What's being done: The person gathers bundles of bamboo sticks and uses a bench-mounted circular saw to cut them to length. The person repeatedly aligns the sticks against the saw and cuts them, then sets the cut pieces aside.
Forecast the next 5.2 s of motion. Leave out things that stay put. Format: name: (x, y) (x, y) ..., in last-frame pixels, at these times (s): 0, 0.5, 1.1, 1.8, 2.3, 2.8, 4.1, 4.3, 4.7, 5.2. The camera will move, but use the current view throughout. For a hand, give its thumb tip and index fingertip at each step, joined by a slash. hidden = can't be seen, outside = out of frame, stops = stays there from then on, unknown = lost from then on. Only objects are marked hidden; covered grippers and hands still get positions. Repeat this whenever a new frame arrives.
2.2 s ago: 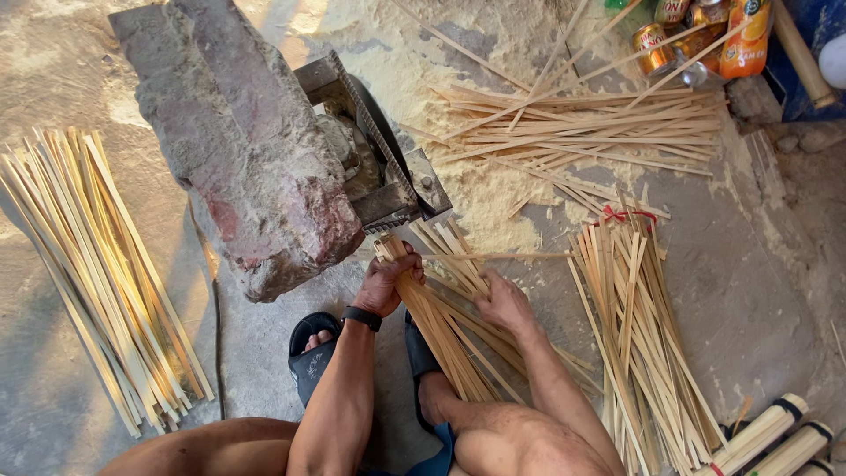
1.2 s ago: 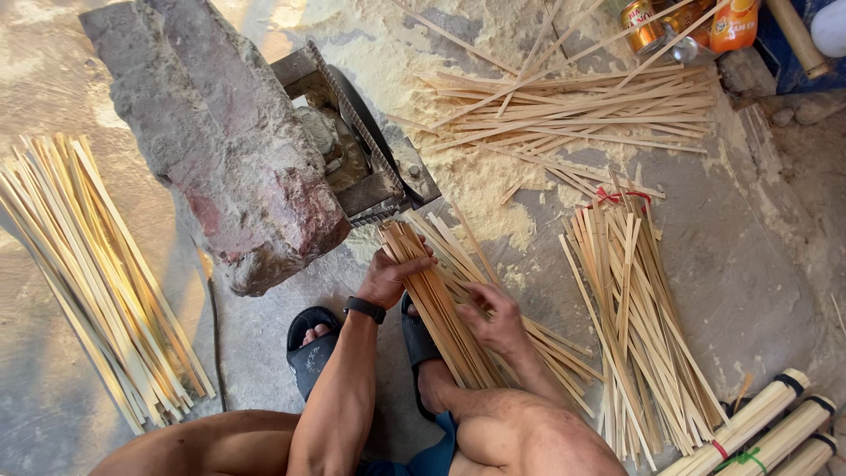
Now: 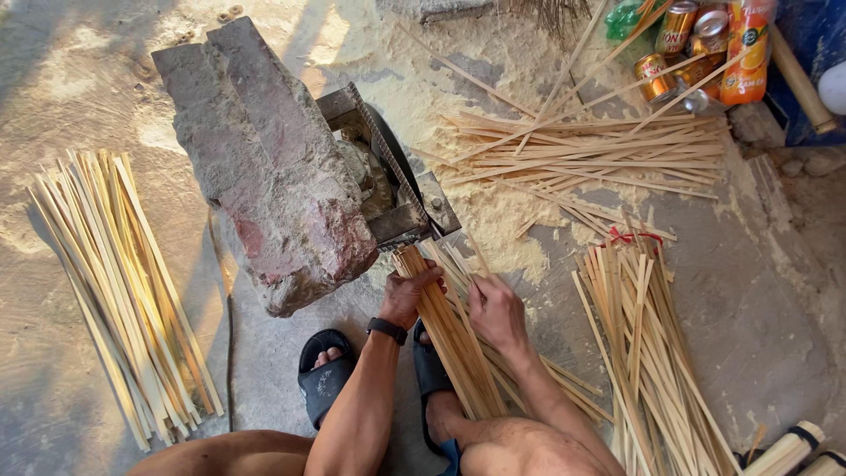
right hand: (469, 282)/(471, 271) (457, 267)/(454, 258) (457, 308)/(460, 295) (451, 262)/(450, 252) (462, 307)/(463, 294) (474, 302)/(469, 301) (452, 265)/(452, 258) (453, 267)/(453, 260) (466, 295)/(464, 284) (454, 269)/(453, 259)

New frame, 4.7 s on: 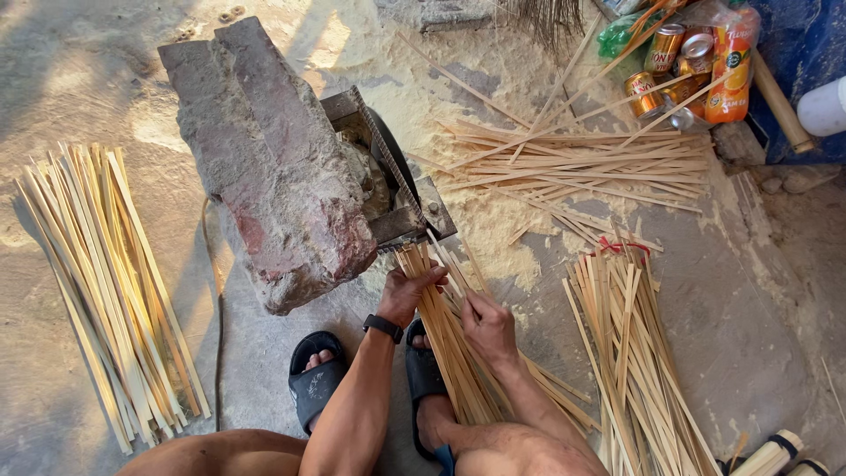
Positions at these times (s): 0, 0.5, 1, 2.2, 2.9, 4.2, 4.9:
right hand: (464, 300)/(462, 289) (452, 274)/(452, 265) (462, 296)/(460, 287) (467, 303)/(466, 291) (461, 280)/(459, 268) (452, 263)/(452, 253) (456, 308)/(456, 309)

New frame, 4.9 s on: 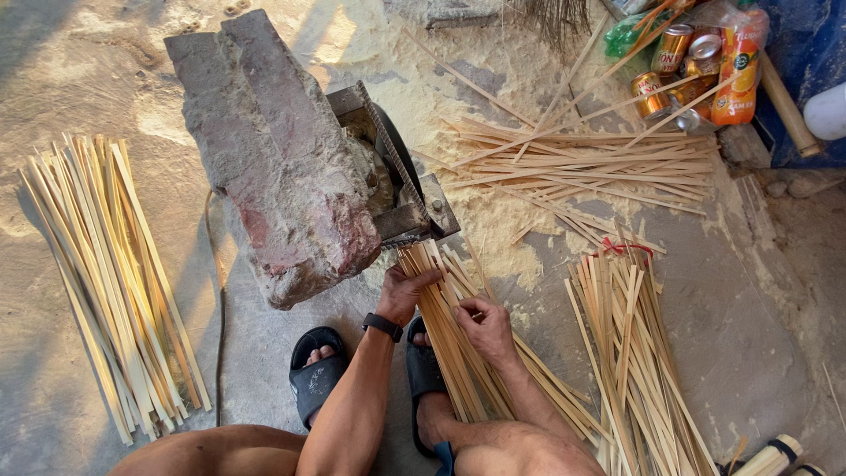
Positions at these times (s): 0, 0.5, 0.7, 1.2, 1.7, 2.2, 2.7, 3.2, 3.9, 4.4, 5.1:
right hand: (456, 309)/(456, 310) (451, 264)/(449, 256) (449, 270)/(447, 263) (463, 289)/(462, 281) (470, 288)/(471, 281) (458, 278)/(457, 271) (467, 302)/(475, 288) (456, 277)/(457, 267) (461, 309)/(457, 304) (448, 263)/(450, 257) (470, 296)/(466, 288)

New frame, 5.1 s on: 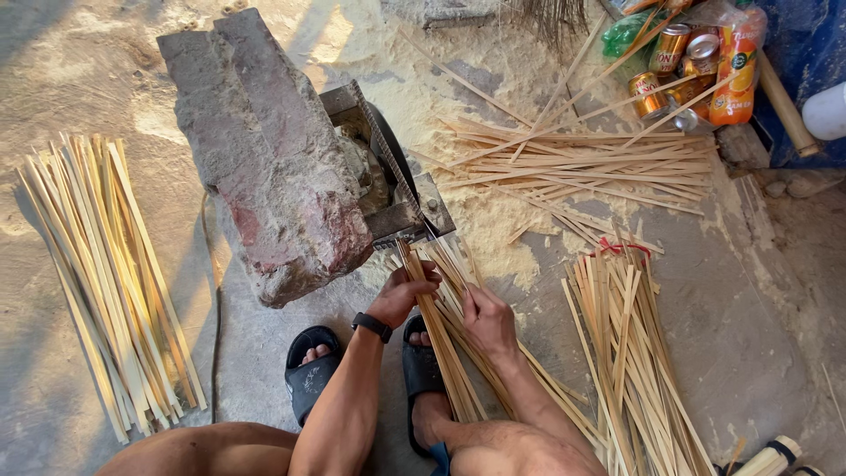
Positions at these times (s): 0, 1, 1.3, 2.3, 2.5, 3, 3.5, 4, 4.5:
left hand: (434, 282)/(435, 266) (429, 280)/(429, 279) (436, 273)/(436, 276) (431, 279)/(437, 267) (444, 288)/(445, 270) (433, 284)/(428, 278) (435, 283)/(431, 283) (429, 288)/(433, 271) (432, 285)/(430, 275)
right hand: (469, 294)/(465, 287) (465, 303)/(455, 304) (471, 313)/(467, 302) (452, 316)/(452, 306) (460, 321)/(459, 312) (464, 296)/(460, 290) (463, 292)/(462, 288) (462, 294)/(462, 288) (455, 282)/(456, 273)

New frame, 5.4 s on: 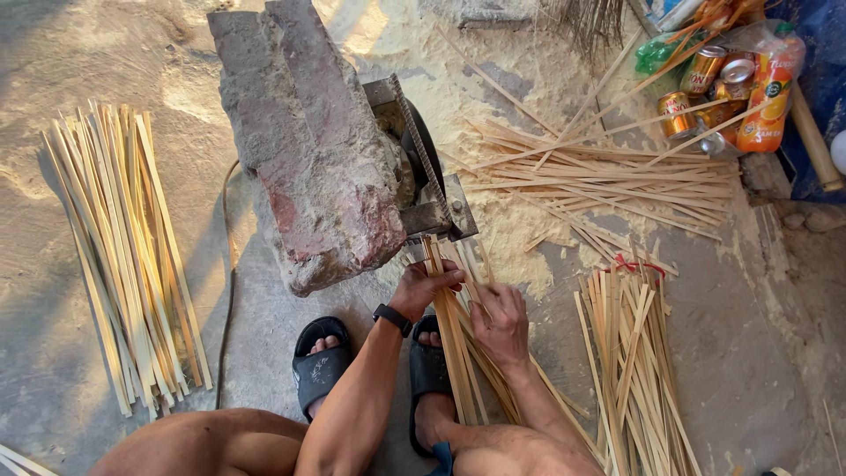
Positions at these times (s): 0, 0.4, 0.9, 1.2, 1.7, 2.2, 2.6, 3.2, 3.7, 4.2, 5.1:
right hand: (476, 301)/(480, 285) (471, 268)/(472, 259) (476, 310)/(485, 290) (481, 295)/(480, 283) (466, 259)/(468, 249) (481, 290)/(481, 279) (469, 267)/(469, 257) (479, 275)/(478, 262) (486, 297)/(492, 282) (473, 266)/(473, 256) (476, 271)/(475, 259)

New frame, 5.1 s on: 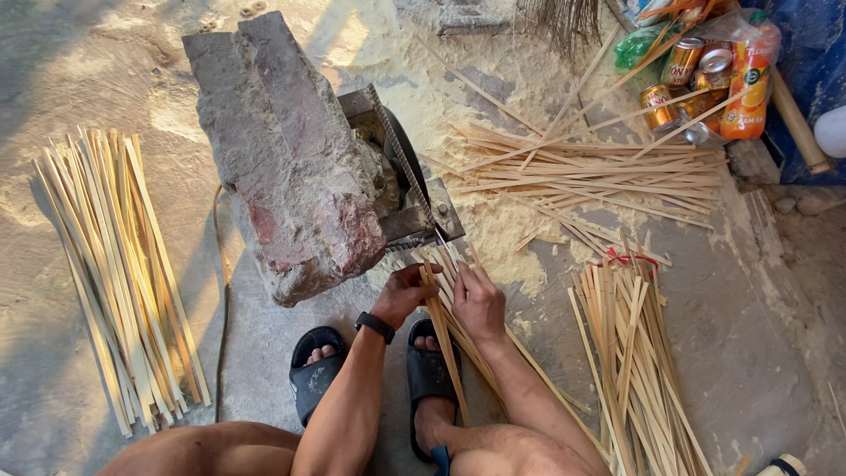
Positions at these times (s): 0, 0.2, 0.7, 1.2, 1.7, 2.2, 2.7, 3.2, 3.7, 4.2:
loose bunch of pale bamboo sticks: (490, 352) (490, 352) (490, 352) (490, 352) (490, 352) (490, 352) (493, 350) (495, 348) (482, 333) (479, 334)
left hand: (437, 288)/(439, 272) (439, 283)/(434, 281) (445, 266)/(442, 259) (438, 285)/(438, 277) (429, 286)/(427, 270) (442, 289)/(443, 283) (442, 277)/(442, 270) (424, 275)/(425, 270) (415, 299)/(416, 292) (440, 343)/(441, 335)
right hand: (459, 276)/(457, 264) (449, 261)/(451, 249) (466, 299)/(464, 289) (458, 281)/(455, 282) (462, 283)/(462, 272) (470, 304)/(477, 288) (459, 279)/(457, 266) (479, 352)/(512, 311) (495, 379)/(514, 354) (500, 393)/(515, 377)

